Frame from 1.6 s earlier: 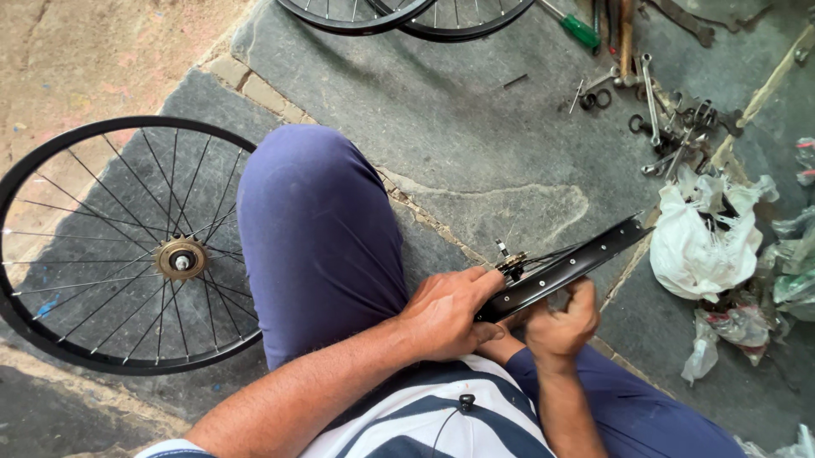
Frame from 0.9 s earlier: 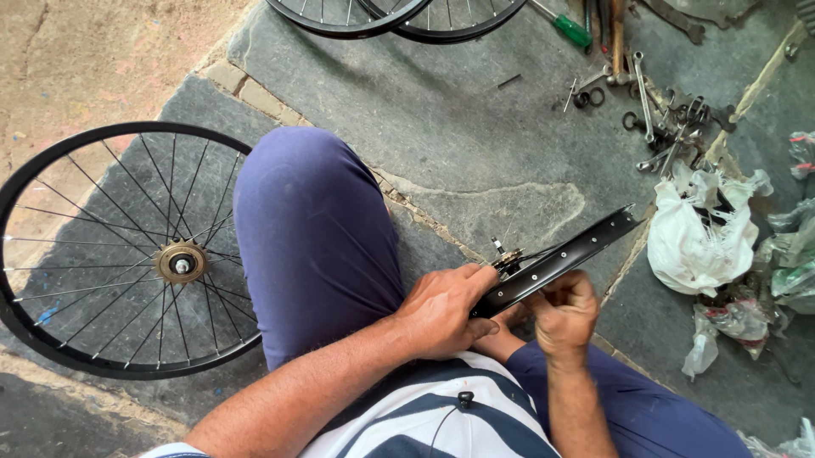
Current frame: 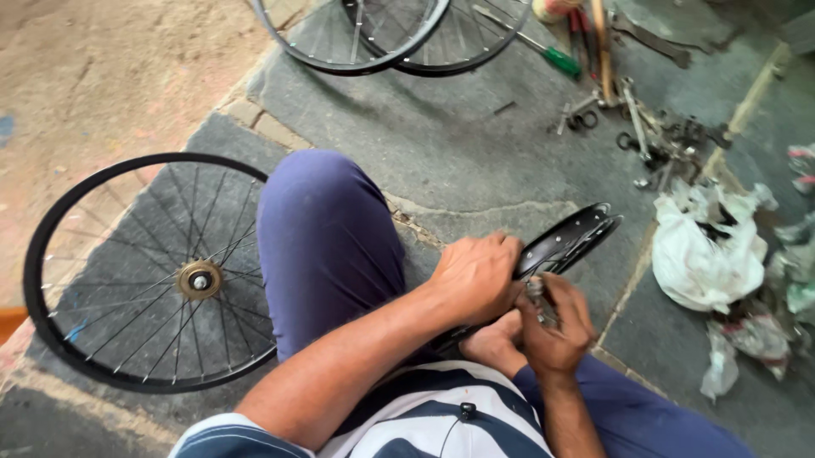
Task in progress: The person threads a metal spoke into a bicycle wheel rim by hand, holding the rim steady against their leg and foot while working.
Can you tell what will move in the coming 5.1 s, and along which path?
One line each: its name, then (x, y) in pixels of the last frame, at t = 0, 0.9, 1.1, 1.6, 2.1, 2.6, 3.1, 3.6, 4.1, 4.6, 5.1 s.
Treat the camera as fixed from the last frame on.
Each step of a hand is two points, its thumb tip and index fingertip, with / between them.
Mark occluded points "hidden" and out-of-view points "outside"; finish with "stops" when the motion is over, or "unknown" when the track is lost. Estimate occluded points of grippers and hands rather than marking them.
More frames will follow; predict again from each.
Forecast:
left hand: (521, 284)/(508, 254) (480, 330)/(474, 291) (479, 333)/(475, 293) (482, 333)/(478, 292) (485, 334)/(480, 292) (482, 335)/(478, 295) (480, 330)/(476, 289) (484, 339)/(478, 300) (480, 341)/(477, 301) (476, 344)/(475, 302) (474, 334)/(475, 298)
right hand: (525, 293)/(546, 276) (540, 286)/(535, 275) (511, 294)/(534, 272) (516, 292)/(535, 279) (524, 290)/(542, 292) (511, 288)/(519, 275) (517, 281)/(539, 284) (518, 290)/(530, 271) (543, 301)/(544, 283) (523, 308)/(527, 285) (502, 291)/(495, 270)

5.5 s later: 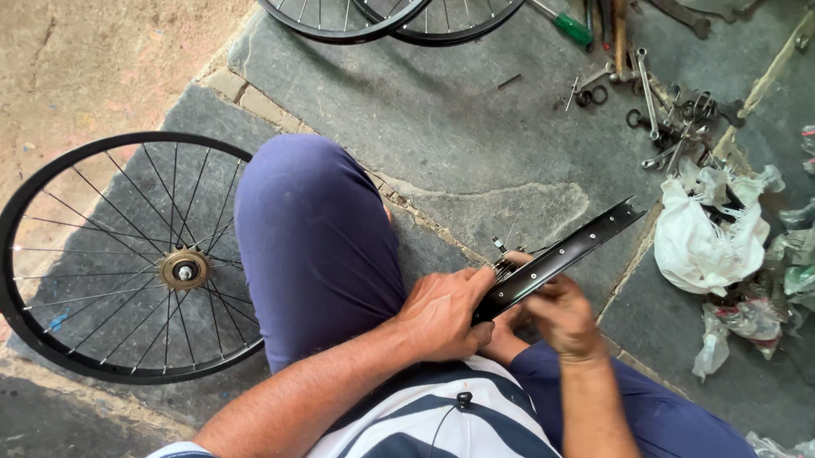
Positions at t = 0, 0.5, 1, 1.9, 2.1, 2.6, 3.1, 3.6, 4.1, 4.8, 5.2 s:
left hand: (485, 330)/(483, 289) (484, 326)/(482, 286) (483, 325)/(482, 285) (496, 305)/(495, 261) (500, 304)/(499, 257) (507, 307)/(488, 265) (507, 306)/(482, 271) (507, 306)/(486, 267) stops
right hand: (527, 300)/(518, 262) (531, 278)/(544, 276) (524, 279)/(530, 259) (533, 262)/(529, 256) (538, 264)/(529, 263) (512, 287)/(509, 253) (529, 279)/(536, 258) (524, 275)/(522, 250) (528, 281)/(540, 256) (508, 251)/(529, 251) (534, 275)/(526, 247)

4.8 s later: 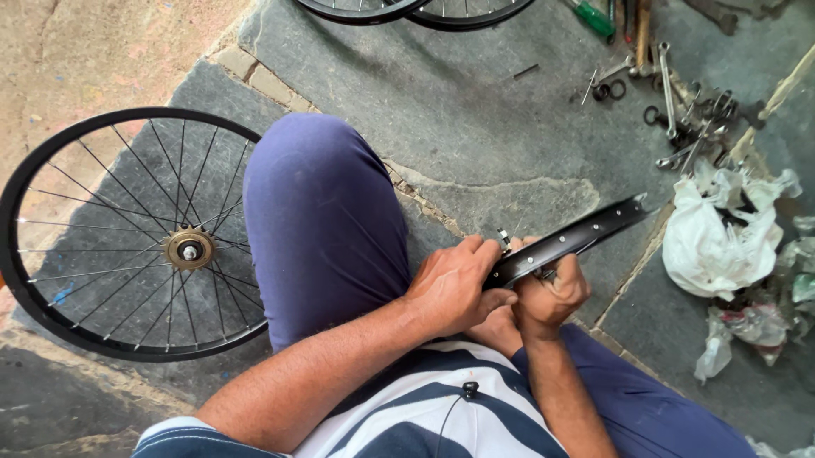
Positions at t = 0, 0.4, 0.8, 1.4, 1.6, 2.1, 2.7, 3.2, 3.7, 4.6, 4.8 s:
black spoked bicycle wheel: (553, 249) (550, 249) (550, 251) (553, 256) (554, 259) (554, 256) (553, 256) (554, 259) (555, 260) (541, 261) (539, 265)
small round metal spoke key: (548, 272) hidden hidden hidden hidden (549, 286) hidden hidden hidden (537, 279) (520, 276)
right hand: (514, 249)/(535, 250) (539, 274)/(533, 245) (519, 273)/(534, 253) (548, 292)/(525, 262) (541, 287)/(521, 257) (530, 267)/(553, 272) (523, 285)/(524, 250) (535, 276)/(535, 259) (521, 264)/(543, 254) (541, 291)/(546, 283) (526, 284)/(532, 276)

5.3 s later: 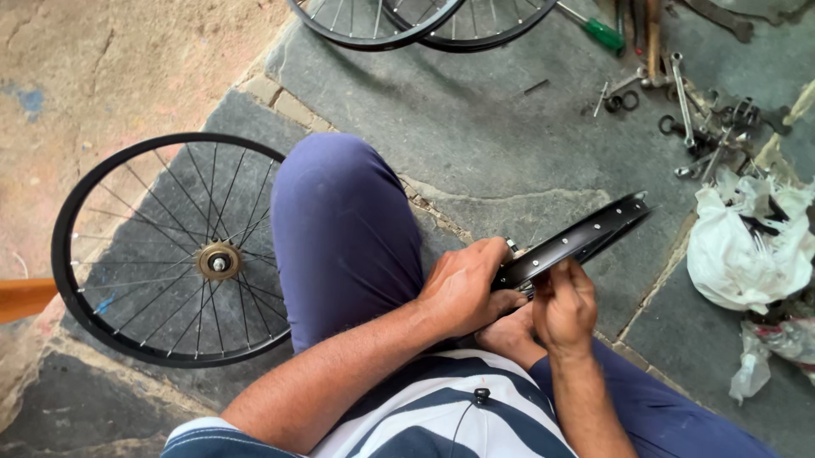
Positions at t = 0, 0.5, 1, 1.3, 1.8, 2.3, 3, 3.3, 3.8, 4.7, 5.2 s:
left hand: (521, 297)/(507, 257) (518, 297)/(502, 261) (523, 297)/(502, 258) (528, 300)/(501, 263) (527, 302)/(504, 265) (528, 304)/(509, 267) (528, 301)/(510, 261) (526, 298)/(506, 263) (526, 299)/(509, 259) (550, 265)/(545, 233) (525, 298)/(534, 240)
right hand: (560, 259)/(548, 253) (561, 264)/(545, 256) (529, 284)/(542, 252) (527, 268)/(545, 255) (536, 276)/(551, 262) (531, 273)/(549, 264) (535, 280)/(546, 256) (527, 270)/(544, 257) (532, 278)/(535, 249) (544, 268)/(543, 263) (541, 272)/(537, 261)

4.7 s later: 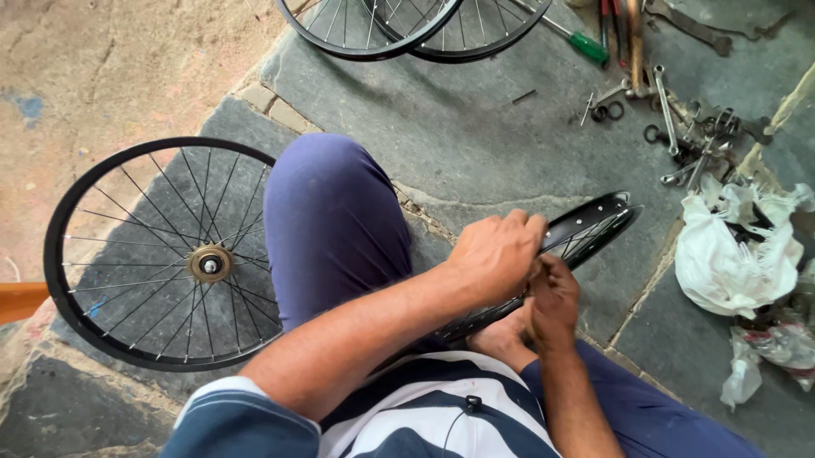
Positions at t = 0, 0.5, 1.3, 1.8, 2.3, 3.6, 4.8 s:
left hand: (535, 258)/(530, 227) (511, 290)/(519, 233) (510, 280)/(510, 239) (515, 292)/(515, 241) (520, 298)/(520, 245) (526, 303)/(529, 248) (521, 300)/(530, 238)
right hand: (533, 263)/(532, 258) (529, 266)/(525, 256) (512, 272)/(520, 255) (529, 265)/(537, 257) (527, 274)/(524, 261) (540, 263)/(546, 266) (544, 270)/(536, 259)

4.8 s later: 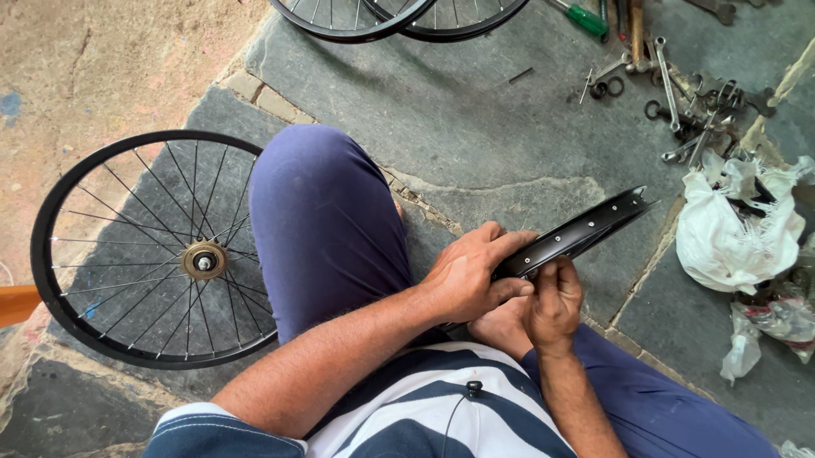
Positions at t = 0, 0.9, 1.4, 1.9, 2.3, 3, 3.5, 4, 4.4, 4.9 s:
black spoked bicycle wheel: (551, 248) (542, 247) (579, 284) (582, 285) (560, 251) (546, 246) (546, 246) (551, 249) stops
small round metal spoke key: hidden (529, 278) (644, 223) (631, 228) (647, 230) hidden hidden hidden hidden hidden
left hand: (526, 295)/(534, 232) (498, 304)/(498, 255) (528, 339)/(537, 294) (529, 341)/(540, 292) (536, 282)/(537, 248) (514, 286)/(499, 255) (518, 286)/(491, 251) (524, 296)/(499, 260) (522, 296)/(497, 258) (525, 300)/(504, 258)
right hand: (548, 264)/(540, 252) (527, 284)/(539, 265) (627, 236)/(651, 231) (614, 238)/(641, 239) (631, 245)/(652, 238) (549, 264)/(547, 252) (535, 272)/(527, 243) (526, 274)/(548, 251) (526, 271)/(535, 251) (530, 278)/(552, 252)

